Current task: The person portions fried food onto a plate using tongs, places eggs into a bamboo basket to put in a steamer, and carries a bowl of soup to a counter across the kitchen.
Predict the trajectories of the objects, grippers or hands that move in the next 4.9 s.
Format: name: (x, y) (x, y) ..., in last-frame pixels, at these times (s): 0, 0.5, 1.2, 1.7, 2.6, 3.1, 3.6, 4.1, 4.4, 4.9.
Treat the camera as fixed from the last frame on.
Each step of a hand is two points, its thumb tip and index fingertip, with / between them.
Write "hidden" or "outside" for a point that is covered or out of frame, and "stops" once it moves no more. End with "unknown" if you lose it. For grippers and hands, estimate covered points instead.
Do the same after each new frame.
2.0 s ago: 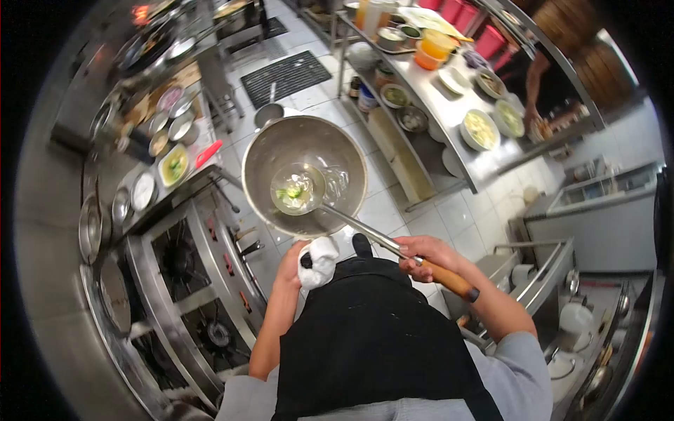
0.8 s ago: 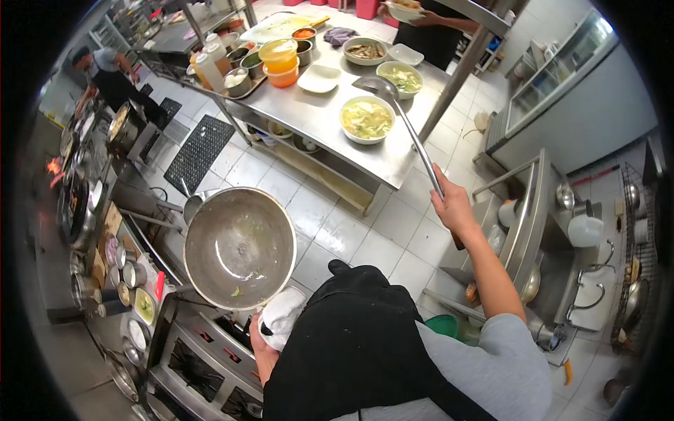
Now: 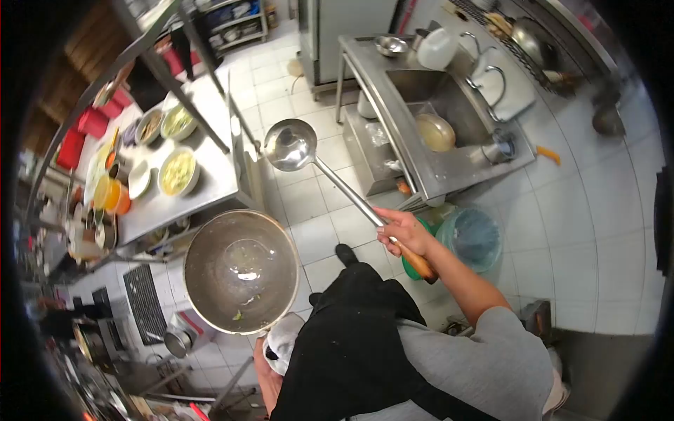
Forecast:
steel wok: (241, 272) (346, 141) (439, 113) (432, 125) (427, 131) (427, 131) (427, 131) (427, 131) (427, 131) hidden
steel ladle with wooden handle: (345, 191) (453, 162) (514, 163) (500, 151) (447, 127) (464, 139) (483, 156) (498, 145) (468, 143) (318, 225)
white cloth: (282, 342) (344, 225) (431, 135) (419, 136) (344, 176) (317, 215) (296, 244) (305, 281) (316, 285) (300, 326)
left hand: (262, 332)/(274, 326) (334, 194)/(351, 198) (434, 118)/(443, 123) (417, 119)/(427, 123) (344, 155)/(344, 173) (302, 268)/(295, 279) (295, 246)/(289, 254) (302, 271)/(296, 281) (321, 279)/(315, 282) (309, 338)/(301, 338)
right hand: (380, 230)/(370, 208) (474, 219)/(471, 199) (507, 180)/(518, 176) (494, 160)/(506, 156) (453, 144)/(451, 144) (472, 169)/(476, 153) (487, 182)/(491, 168) (496, 172)/(501, 161) (469, 176)/(474, 164) (369, 226)/(362, 220)

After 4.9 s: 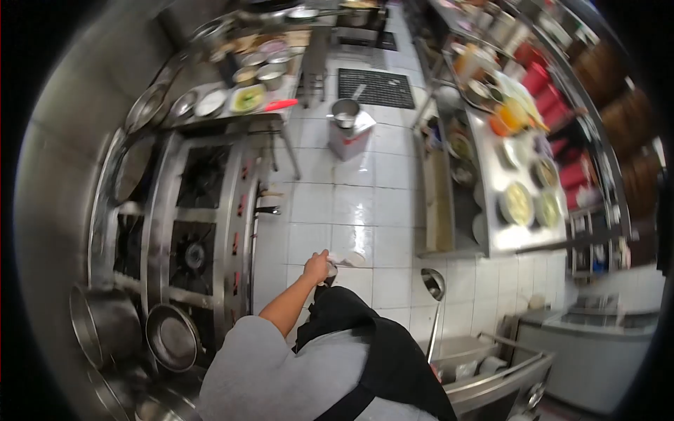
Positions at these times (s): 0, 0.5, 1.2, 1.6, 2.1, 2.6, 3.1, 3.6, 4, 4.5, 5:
steel ladle with wooden handle: (436, 321) (347, 187) (214, 106) (206, 112) (208, 104) (212, 108) stops
white cloth: (339, 263) (271, 270) (248, 237) (261, 239) (238, 200) (275, 148) (340, 156) (348, 194) (175, 276) outside hidden
left hand: (324, 266)/(326, 258) (265, 259)/(265, 263) (248, 244)/(238, 240) (258, 240)/(249, 239) (234, 198)/(232, 196) (270, 139)/(271, 128) (325, 147)/(329, 141) (334, 201)/(326, 201) (149, 283)/(154, 280) outside (115, 337)/(109, 334)
right hand: (419, 367)/(424, 361) (375, 234)/(377, 223) (231, 111)/(230, 103) (222, 116)/(219, 107) (233, 107)/(232, 92) (286, 155)/(286, 151) (355, 172)/(360, 172) (365, 185)/(364, 185) (346, 209)/(345, 211) (336, 268)/(341, 268) (373, 282)/(377, 283)

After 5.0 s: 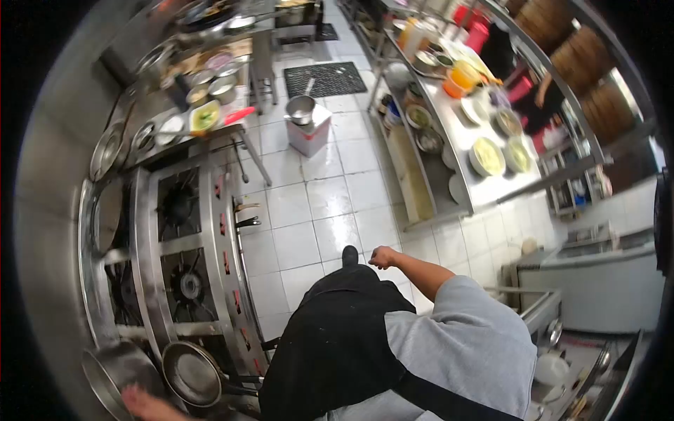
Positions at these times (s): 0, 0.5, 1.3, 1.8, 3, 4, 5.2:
left hand: (137, 389)/(130, 388) (448, 171)/(464, 158) (423, 92)/(428, 89) (391, 150)/(390, 149) (337, 182)/(332, 188) (328, 164)/(323, 168) (327, 163)/(321, 167)
right hand: (369, 263)/(373, 264) (403, 286)/(405, 288) (388, 221)/(391, 223) (478, 135)/(479, 138) (515, 125)/(520, 131) (516, 128)/(520, 132) (528, 122)/(527, 125)

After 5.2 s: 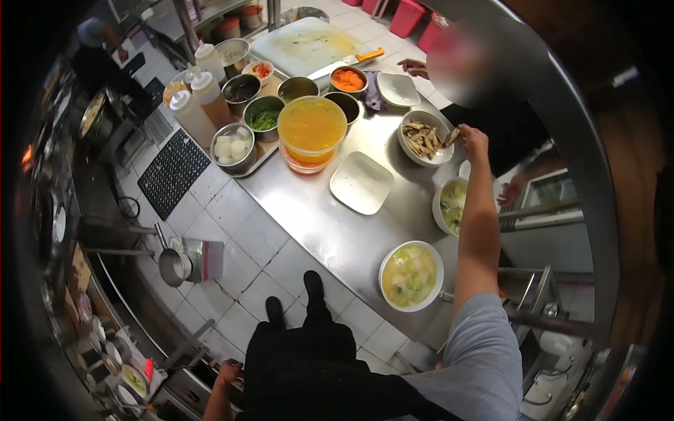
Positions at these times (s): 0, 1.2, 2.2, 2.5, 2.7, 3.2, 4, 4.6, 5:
piece of fried food: (451, 138) (408, 393) (429, 337) (407, 368) (385, 369) (300, 302) (282, 204) (286, 204) (288, 204)
small round white plate: hidden hidden hidden hidden hidden (297, 302) (287, 205) stops
left hand: (241, 363)/(240, 365) (357, 316)/(352, 311) (379, 261)/(377, 256) (377, 260)/(377, 255) (367, 273)/(367, 268) (281, 306)/(280, 302) (268, 200)/(267, 194) (264, 209)/(267, 211) (310, 269)/(314, 273)
right hand: (460, 126)/(460, 131) (410, 389)/(408, 387) (433, 333)/(431, 332) (414, 363)/(412, 362) (394, 363)/(391, 360) (305, 295)/(305, 293) (313, 306)/(316, 301) (322, 293)/(323, 290) (337, 279)/(347, 273)

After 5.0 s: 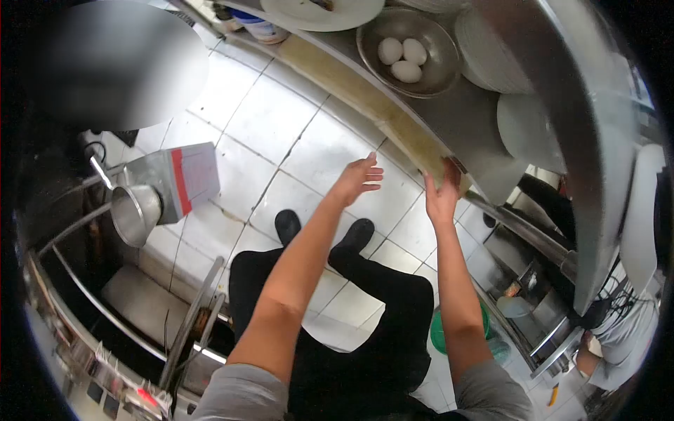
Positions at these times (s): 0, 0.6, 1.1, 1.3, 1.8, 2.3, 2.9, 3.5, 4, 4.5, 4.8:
cream plastic storage bin: (421, 149) (425, 166) (442, 206) (443, 213) (524, 270) (524, 270) hidden hidden hidden hidden hidden
left hand: (371, 156)/(375, 162) (400, 140)/(411, 143) (402, 152)/(407, 155) (411, 149)/(407, 153) (385, 190)/(371, 178) unknown
right hand: (429, 172)/(444, 161) (417, 158)/(439, 139) (432, 148)/(449, 140) (431, 151)/(443, 143) (426, 159)/(440, 154) unknown

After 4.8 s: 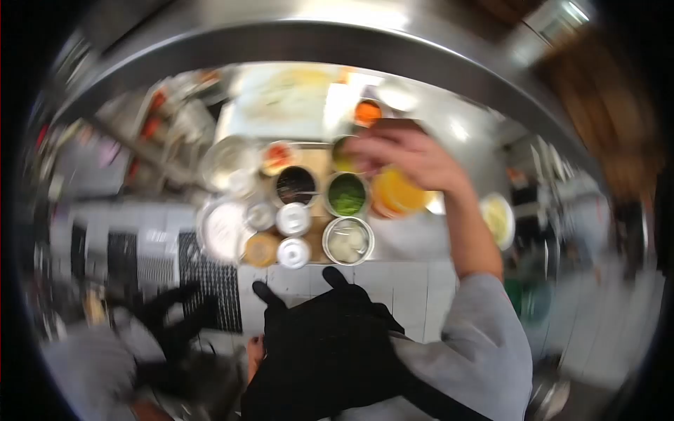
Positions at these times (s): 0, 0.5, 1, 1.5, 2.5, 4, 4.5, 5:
left hand: (263, 333)/(262, 340) (196, 291)/(196, 297) (204, 264)/(202, 268) (167, 250)/(166, 256) (191, 120)/(187, 122) (254, 36)/(246, 39) (254, 22)/(249, 25) (280, 4)/(276, 9)
right hand: (370, 147)/(358, 150) (196, 369)/(187, 353) (165, 324)/(157, 311) (117, 224)/(119, 216) (168, 88)/(174, 89) (305, 12)/(310, 15) (290, 38)/(293, 42) (313, 44)/(319, 46)

